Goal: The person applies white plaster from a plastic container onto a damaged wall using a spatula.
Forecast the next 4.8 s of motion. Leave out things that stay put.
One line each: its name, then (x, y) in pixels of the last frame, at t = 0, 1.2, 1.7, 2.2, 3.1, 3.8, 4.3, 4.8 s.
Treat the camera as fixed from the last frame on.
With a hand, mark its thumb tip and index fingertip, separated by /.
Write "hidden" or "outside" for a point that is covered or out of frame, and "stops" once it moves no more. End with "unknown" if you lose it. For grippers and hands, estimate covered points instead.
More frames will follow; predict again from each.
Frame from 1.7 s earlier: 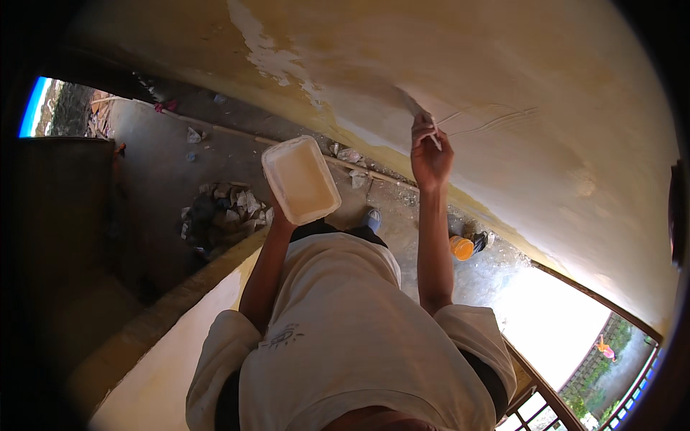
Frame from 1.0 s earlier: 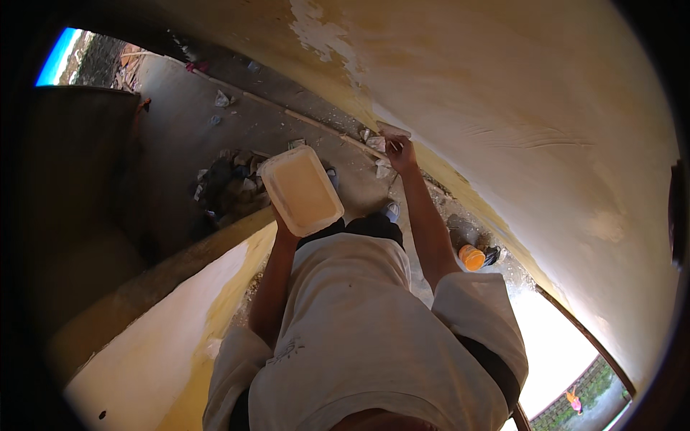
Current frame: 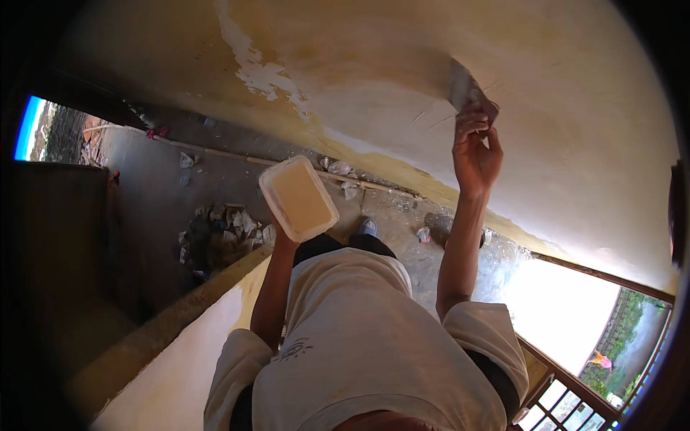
white plastic plaster container: (299, 198) hidden hidden hidden (339, 219) (348, 235) (345, 248) (352, 242)
pink plaster spatula: (470, 94) (367, 136) (476, 123) (418, 168) (428, 144) (411, 180) (414, 168) (481, 168)
right hand: (492, 124)/(478, 102) (381, 144)/(377, 141) (488, 151)/(483, 135) (428, 180)/(422, 177) (440, 157)/(436, 153) (420, 188)/(416, 185) (422, 171)/(419, 169) (484, 188)/(478, 179)

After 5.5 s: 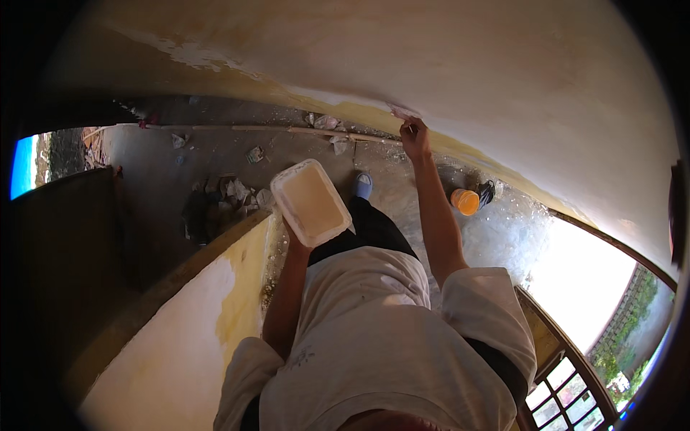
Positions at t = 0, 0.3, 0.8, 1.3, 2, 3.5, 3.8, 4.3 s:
white plastic plaster container: (318, 195) (321, 191) (313, 191) (298, 188) (280, 179) (276, 176) (278, 188) (319, 178)
pink plaster spatula: (405, 114) (438, 107) (409, 154) (412, 132) (396, 156) (401, 149) (398, 138) (439, 127)
right hand: (414, 118)/(413, 119) (453, 123)/(452, 121) (417, 168)/(415, 165) (414, 135)/(415, 135) (397, 162)/(396, 161) (403, 158)/(405, 154) (397, 144)/(401, 141) (444, 135)/(444, 133)

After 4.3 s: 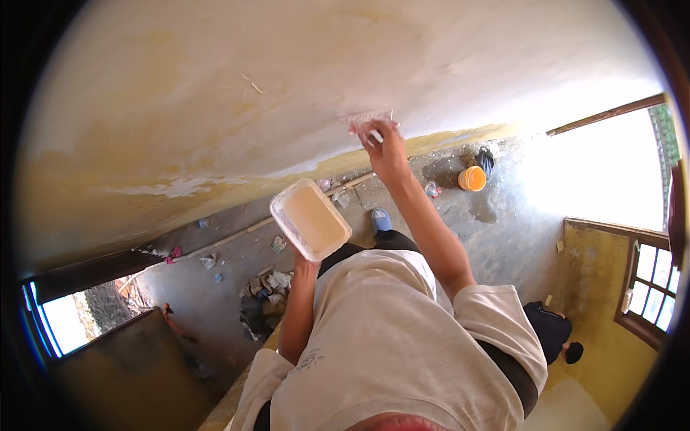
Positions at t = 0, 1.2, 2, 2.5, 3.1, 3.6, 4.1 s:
white plastic plaster container: (310, 220) (324, 245) hidden hidden hidden hidden (263, 261)
pink plaster spatula: (368, 121) (398, 138) (393, 138) (392, 162) (377, 138) (389, 129) (342, 169)
left hand: (291, 212)/(308, 194) (301, 246)/(319, 224) unknown
right hand: (376, 123)/(376, 122) (406, 145)/(405, 143) (399, 142)/(397, 138) (394, 165)/(392, 164) (384, 145)/(380, 141) (403, 148)/(402, 142) (342, 175)/(341, 172)

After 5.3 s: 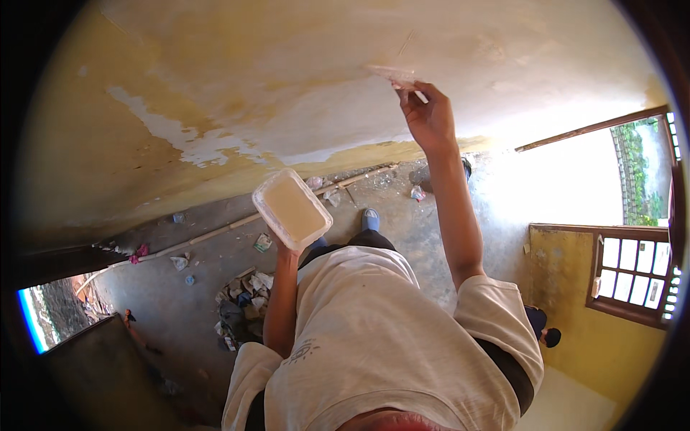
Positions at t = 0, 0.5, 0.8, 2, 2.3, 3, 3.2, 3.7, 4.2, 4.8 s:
white plastic plaster container: (292, 209) (323, 209) (357, 209) hidden hidden (374, 211) (375, 211) hidden hidden (266, 247)
pink plaster spatula: (395, 77) (426, 148) (415, 151) (421, 139) (406, 150) (403, 153) (401, 142) (425, 123) (376, 158) (348, 150)
left hand: (268, 207)/(290, 187) (305, 211)/(323, 190) (335, 209)/(350, 189) unknown
right hand: (420, 85)/(416, 85) (436, 153)/(433, 152) (416, 152)/(414, 151) (426, 148)/(423, 145) (410, 153)/(407, 151) (406, 157)/(406, 155) (404, 149)/(403, 145) (433, 134)/(431, 131) (382, 163)/(380, 162) (343, 163)/(342, 159)

